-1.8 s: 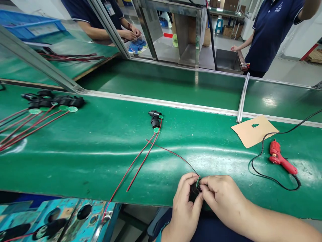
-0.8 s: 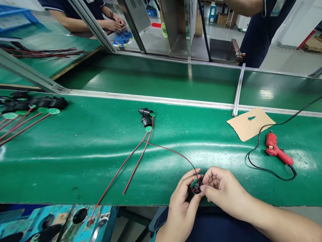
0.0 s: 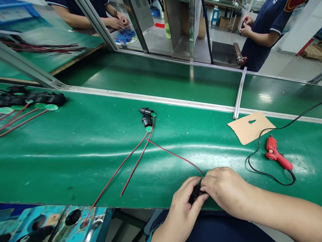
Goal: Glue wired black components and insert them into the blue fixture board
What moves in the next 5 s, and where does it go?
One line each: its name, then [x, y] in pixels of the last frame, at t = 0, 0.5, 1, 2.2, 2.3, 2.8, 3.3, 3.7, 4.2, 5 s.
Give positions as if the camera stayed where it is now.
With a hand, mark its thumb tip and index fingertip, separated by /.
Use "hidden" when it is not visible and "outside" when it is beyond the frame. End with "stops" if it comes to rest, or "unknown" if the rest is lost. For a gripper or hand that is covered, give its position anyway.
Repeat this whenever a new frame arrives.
left hand: [204, 193]/[207, 189] [202, 192]/[206, 183] [203, 192]/[208, 186] [202, 193]/[206, 182] [202, 194]/[206, 181] [203, 197]/[210, 186] [203, 196]/[210, 191] [203, 197]/[209, 184] stops
right hand: [202, 189]/[205, 195] [205, 187]/[204, 192] [205, 187]/[205, 194] [207, 190]/[205, 195] [209, 194]/[206, 196] [207, 196]/[210, 199] [211, 192]/[211, 200] [210, 196]/[208, 197] [204, 196]/[211, 201] [207, 196]/[208, 197]

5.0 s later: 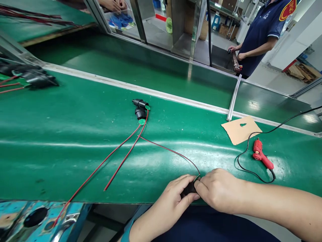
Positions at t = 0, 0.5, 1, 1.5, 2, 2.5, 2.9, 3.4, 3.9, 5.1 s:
left hand: [195, 193]/[199, 179] [195, 193]/[199, 189] [191, 191]/[193, 187] [191, 188]/[195, 186] [191, 188]/[195, 187] [192, 188]/[195, 191] [192, 188]/[190, 197] [193, 188]/[192, 196] [193, 187]/[198, 190] [192, 186]/[197, 184]
right hand: [198, 191]/[200, 192] [195, 191]/[201, 194] [207, 182]/[199, 185] [196, 189]/[198, 194] [197, 190]/[200, 195] [196, 186]/[197, 185] [201, 188]/[201, 191] [196, 191]/[194, 185] [194, 192]/[194, 185] [198, 184]/[196, 187]

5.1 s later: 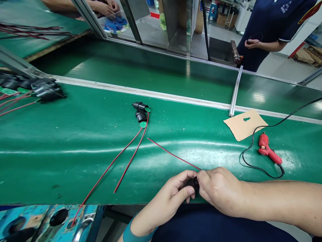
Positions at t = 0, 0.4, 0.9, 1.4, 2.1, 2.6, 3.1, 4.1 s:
left hand: [196, 186]/[201, 183] [196, 186]/[199, 185] [196, 187]/[199, 186] [196, 187]/[197, 191] [196, 186]/[200, 184] [193, 186]/[195, 178] [191, 186]/[191, 176] [191, 188]/[188, 180]
right hand: [202, 183]/[201, 186] [202, 188]/[199, 189] [202, 187]/[202, 188] [199, 185]/[199, 184] [203, 182]/[203, 187] [223, 116]/[219, 118] [203, 178]/[204, 183] [189, 185]/[190, 173]

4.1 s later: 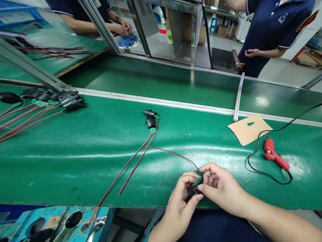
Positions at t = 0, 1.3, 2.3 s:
black component with green circuit board and red wire: [196, 188] [194, 194] [192, 195]
left hand: [198, 192]/[196, 184] [188, 198]/[191, 190] [189, 202]/[186, 194]
right hand: [197, 188]/[198, 177] [197, 213]/[200, 200] [196, 213]/[195, 199]

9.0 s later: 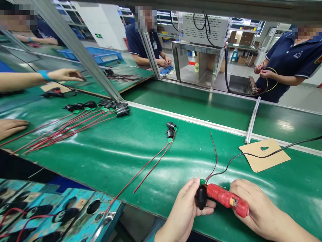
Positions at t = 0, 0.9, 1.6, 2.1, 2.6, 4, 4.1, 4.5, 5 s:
black component with green circuit board and red wire: [201, 196] [201, 200] [201, 199] [200, 198] [200, 199] [210, 220] [210, 220] [211, 217] [210, 215]
red hot glue gun: [227, 199] [225, 201] [225, 208] [224, 209] [226, 212] [298, 186] stops
left hand: [201, 177]/[205, 186] [202, 179]/[207, 188] [201, 179]/[203, 190] [201, 180]/[203, 190] [202, 181]/[204, 190] [212, 223]/[215, 215] [210, 221]/[214, 212] [208, 213]/[218, 211] [212, 216]/[218, 212]
right hand: [232, 204]/[235, 208] [230, 206]/[236, 211] [234, 206]/[229, 206] [236, 206]/[230, 207] [239, 208]/[231, 208] [221, 222]/[226, 232] [222, 224]/[228, 233] [221, 219]/[225, 230] [218, 225]/[228, 236]

